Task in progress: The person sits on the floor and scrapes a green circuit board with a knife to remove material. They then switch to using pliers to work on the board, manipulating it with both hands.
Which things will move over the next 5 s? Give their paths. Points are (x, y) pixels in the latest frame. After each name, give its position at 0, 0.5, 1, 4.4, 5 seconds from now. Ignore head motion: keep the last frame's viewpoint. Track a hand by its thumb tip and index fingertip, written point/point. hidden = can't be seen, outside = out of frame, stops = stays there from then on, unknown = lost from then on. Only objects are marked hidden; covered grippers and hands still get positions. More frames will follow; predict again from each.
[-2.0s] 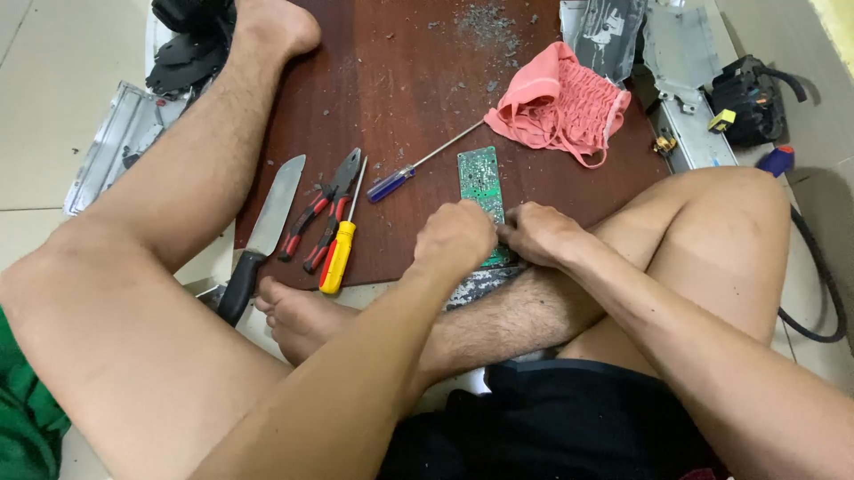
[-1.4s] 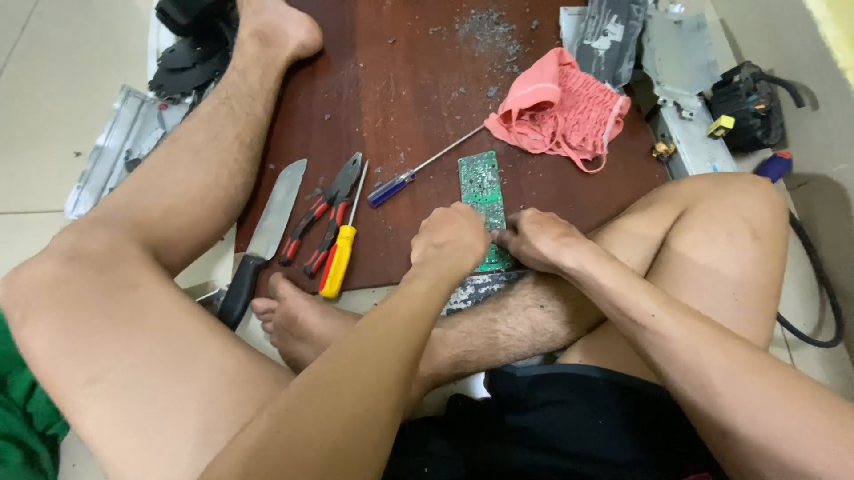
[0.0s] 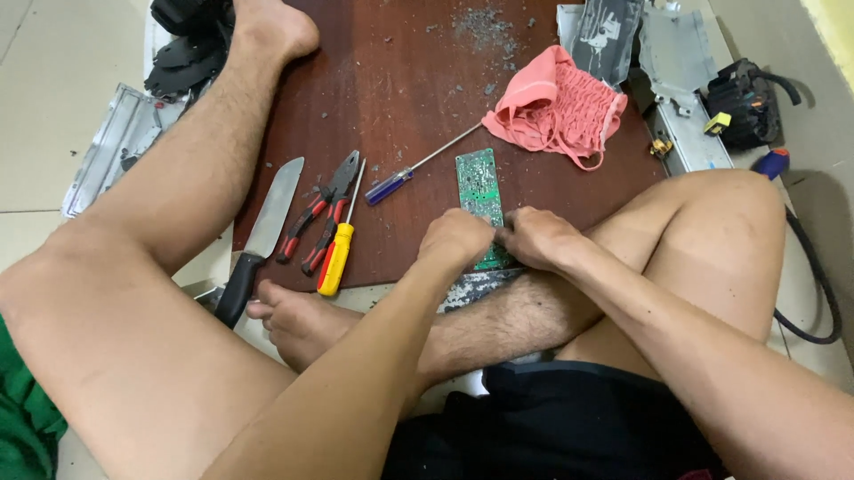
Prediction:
wooden-handled knife: hidden (465, 311) hidden hidden (386, 239)

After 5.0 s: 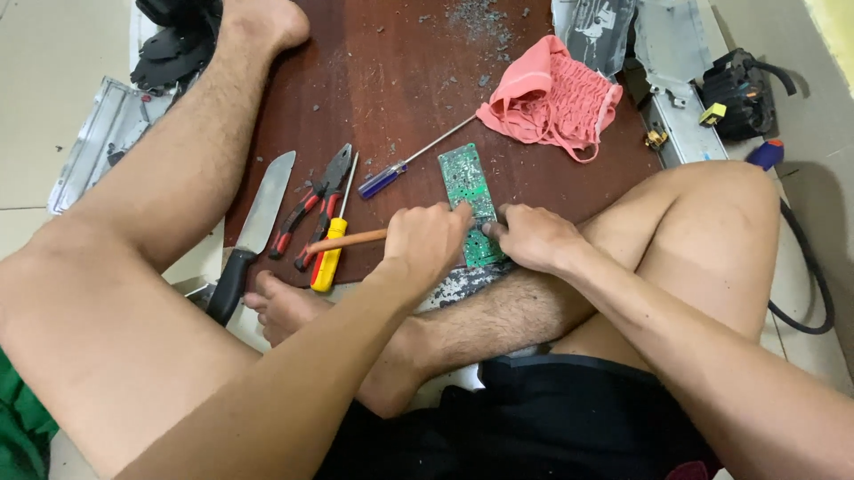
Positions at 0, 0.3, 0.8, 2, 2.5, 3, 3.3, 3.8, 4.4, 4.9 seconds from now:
green circuit board: (472, 204) (454, 203) (453, 201) (461, 193) stops
wooden-handled knife: (382, 235) (370, 241) (368, 256) (371, 285) hidden hidden hidden (390, 279) (391, 264) (386, 257)
left hand: (451, 229)/(456, 231) (439, 228)/(440, 233) (441, 227)/(434, 239) (464, 220)/(446, 231) (469, 217)/(445, 227) (472, 217)/(450, 229) (482, 222)/(453, 234) (466, 226)/(450, 234) (445, 224)/(448, 233) (451, 225)/(452, 232)
right hand: (489, 220)/(499, 224) (475, 241)/(504, 237) (470, 248)/(499, 221) (482, 246)/(502, 225) (484, 243)/(497, 225) stops

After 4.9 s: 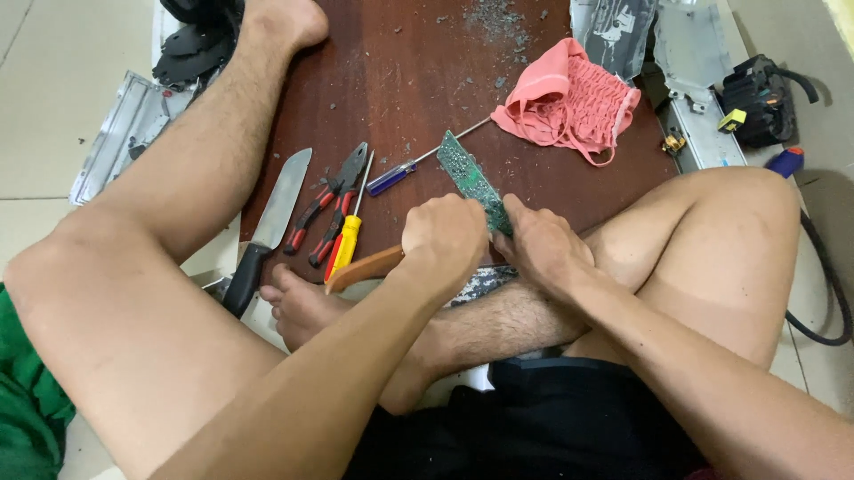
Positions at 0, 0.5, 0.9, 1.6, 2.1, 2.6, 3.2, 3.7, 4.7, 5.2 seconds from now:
green circuit board: (475, 187) (478, 185) (480, 185) (472, 183) (474, 208) (492, 215) stops
wooden-handled knife: (398, 255) (403, 257) (409, 254) (474, 229) (452, 230) (389, 269) (395, 262) (396, 261) (390, 270) (397, 280)
left hand: (464, 225)/(464, 232) (460, 225)/(467, 235) (464, 227)/(471, 238) (468, 228)/(462, 243) (444, 237)/(442, 240) (456, 228)/(449, 232) (455, 223)/(448, 228) (454, 227)/(453, 235) (457, 239)/(449, 240) (459, 235)/(451, 236)
right hand: (498, 240)/(507, 223) (498, 241)/(508, 219) (501, 241)/(508, 216) (490, 231)/(509, 216) (505, 235)/(496, 184) (494, 240)/(523, 177) (482, 249)/(510, 171) stops

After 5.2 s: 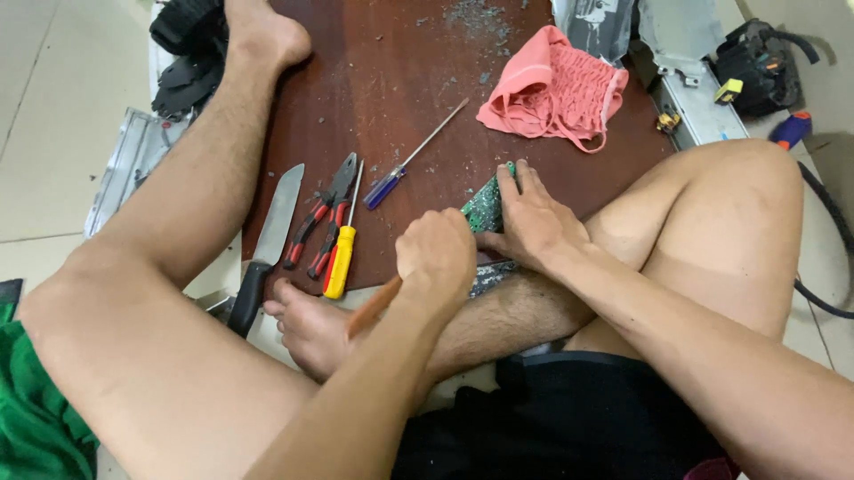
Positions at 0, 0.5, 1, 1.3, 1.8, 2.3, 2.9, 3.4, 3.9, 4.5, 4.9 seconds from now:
wooden-handled knife: (396, 285) (397, 262) (400, 269) (394, 262) (405, 242) (382, 250) (373, 276) (449, 301) (479, 237) (444, 249) (422, 257)
left hand: (454, 236)/(447, 237) (455, 229)/(458, 233) (451, 230)/(450, 231) (454, 230)/(456, 235) (459, 234)/(464, 238) (444, 226)/(446, 228) (441, 226)/(437, 237) (476, 233)/(479, 255) (476, 232)/(481, 251) (485, 229)/(485, 249) (469, 236)/(466, 238)
right hand: (481, 242)/(504, 169) (482, 244)/(503, 170) (480, 242)/(503, 167) (478, 242)/(503, 169) (482, 241)/(505, 168) (477, 239)/(505, 167) (470, 231)/(522, 182) (487, 233)/(513, 214) (484, 239)/(513, 231) stops

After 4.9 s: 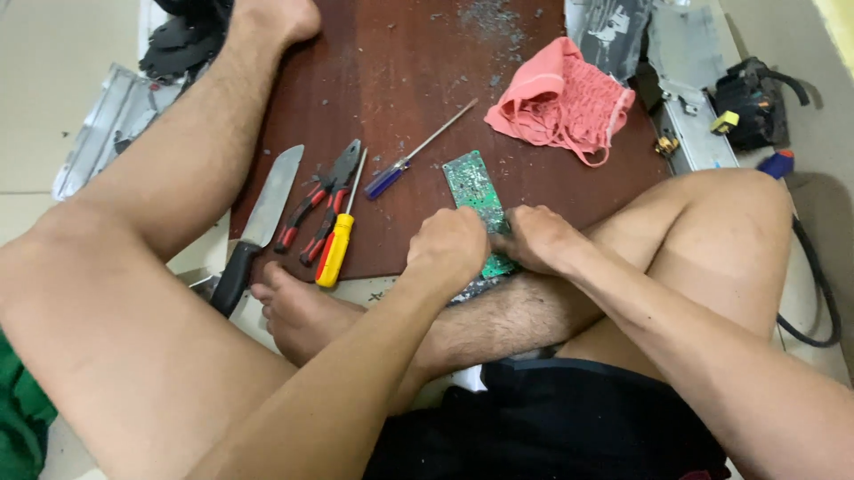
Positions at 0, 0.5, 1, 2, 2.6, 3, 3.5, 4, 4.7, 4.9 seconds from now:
wooden-handled knife: (417, 253) (387, 260) (373, 237) (444, 307) (414, 295) (393, 287) hidden hidden hidden hidden
left hand: (468, 236)/(463, 238) (448, 235)/(452, 239) (457, 218)/(456, 227) (477, 223)/(486, 246) (476, 222)/(469, 238) (462, 234)/(463, 238) (471, 215)/(460, 234) (472, 223)/(462, 239) (454, 228)/(457, 233) (453, 230)/(457, 237)
right hand: (486, 241)/(508, 232) (466, 251)/(505, 229) (464, 254)/(509, 234) (487, 259)/(508, 241) (496, 251)/(510, 236) (491, 254)/(508, 234) (486, 255)/(509, 235) (495, 251)/(509, 238) (484, 255)/(509, 236) (479, 255)/(508, 237)

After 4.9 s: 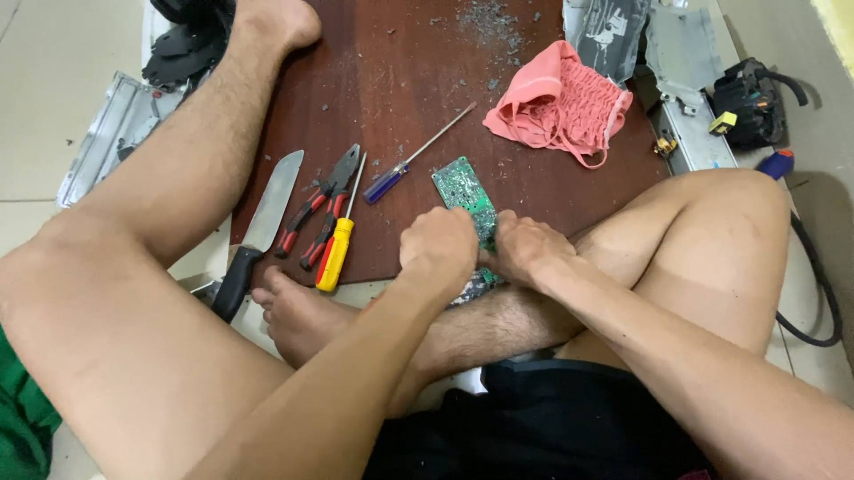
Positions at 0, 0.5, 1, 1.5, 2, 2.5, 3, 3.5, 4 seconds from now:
wooden-handled knife: hidden (382, 288) (419, 298) (452, 308) (454, 310) (455, 311) hidden hidden hidden
left hand: (454, 233)/(457, 241) (457, 238)/(460, 242) (484, 228)/(482, 244) (479, 227)/(488, 247) (467, 228)/(464, 241) (477, 225)/(487, 247) (477, 215)/(476, 231) (473, 223)/(480, 243) (481, 231)/(483, 254)
right hand: (480, 258)/(508, 240) (486, 259)/(508, 242) (497, 255)/(511, 238) (505, 251)/(509, 240) (493, 256)/(509, 239) (504, 251)/(511, 240) (502, 249)/(509, 240) (483, 260)/(509, 241) (489, 261)/(510, 240)

